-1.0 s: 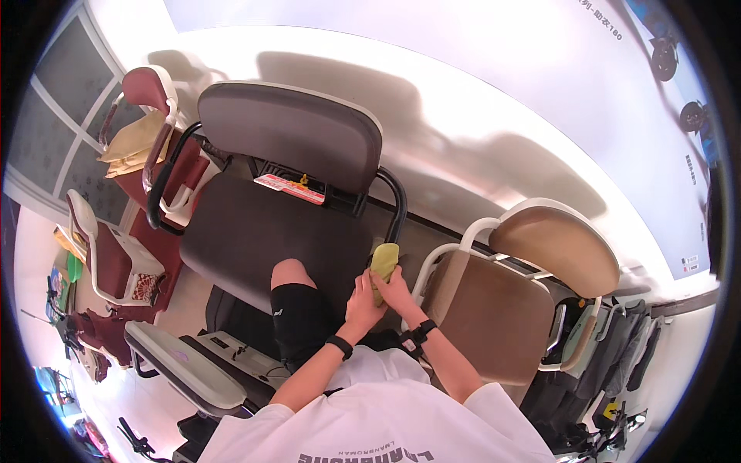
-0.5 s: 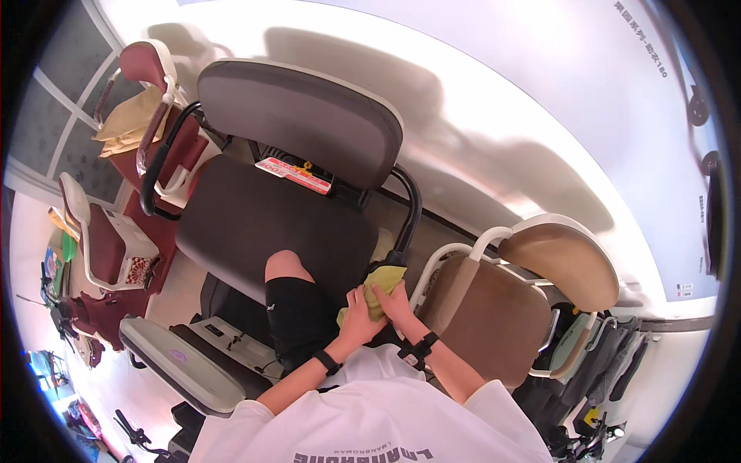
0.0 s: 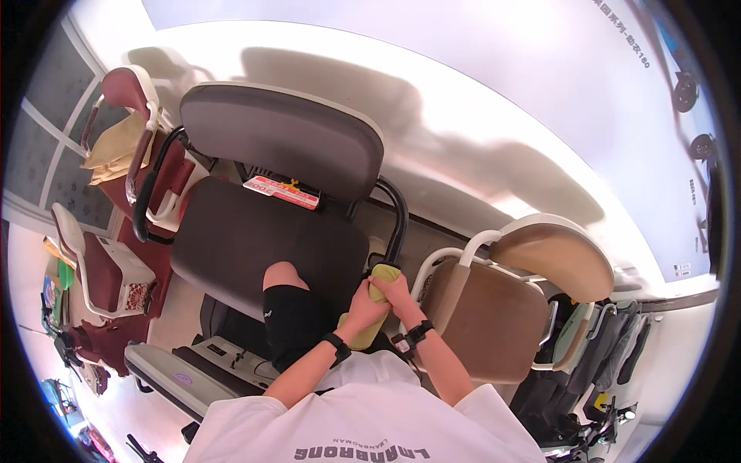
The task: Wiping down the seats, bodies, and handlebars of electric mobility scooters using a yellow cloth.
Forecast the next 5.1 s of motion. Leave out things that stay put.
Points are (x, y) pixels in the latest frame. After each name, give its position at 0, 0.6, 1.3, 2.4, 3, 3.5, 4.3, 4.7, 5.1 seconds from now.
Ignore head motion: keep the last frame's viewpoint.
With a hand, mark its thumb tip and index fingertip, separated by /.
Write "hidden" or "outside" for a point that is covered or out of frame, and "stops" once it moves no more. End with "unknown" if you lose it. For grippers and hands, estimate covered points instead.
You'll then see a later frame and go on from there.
yellow cloth: (377, 292) (367, 306) (392, 252) (405, 230) (375, 287) (363, 309) (379, 273) (394, 251) (397, 245)
left hand: (395, 306)/(377, 284) (376, 326)/(348, 306) (399, 276)/(382, 262) (414, 258)/(393, 250) (382, 318)/(363, 321) (355, 310)/(340, 303) (391, 297)/(371, 290) (407, 269)/(390, 264) (411, 255)/(395, 249)
right hand: (370, 278)/(376, 273) (357, 302)/(361, 292) (389, 230)/(401, 222) (400, 209)/(406, 199) (371, 266)/(387, 255) (363, 285)/(372, 278) (388, 253)/(402, 254) (397, 225)/(409, 229) (397, 213)/(413, 206)

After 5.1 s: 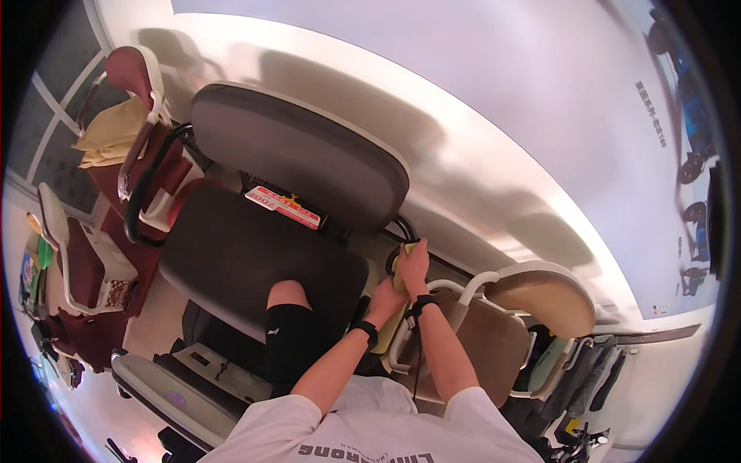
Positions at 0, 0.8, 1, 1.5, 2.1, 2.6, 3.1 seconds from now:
yellow cloth: (399, 278) (383, 301) (380, 306) (378, 307) (358, 327) (361, 316) (368, 338)
left hand: (413, 289)/(397, 281) (388, 334)/(365, 326) (382, 339)/(363, 330) (376, 342)/(354, 331) (339, 371)/(327, 355) (356, 347)/(344, 335) (371, 369)/(347, 342)
right hand: (402, 246)/(418, 241) (379, 289)/(395, 285) (376, 295)/(395, 285) (376, 309)/(392, 298) (354, 353)/(368, 337) (344, 346)/(357, 331) (364, 364)/(368, 348)

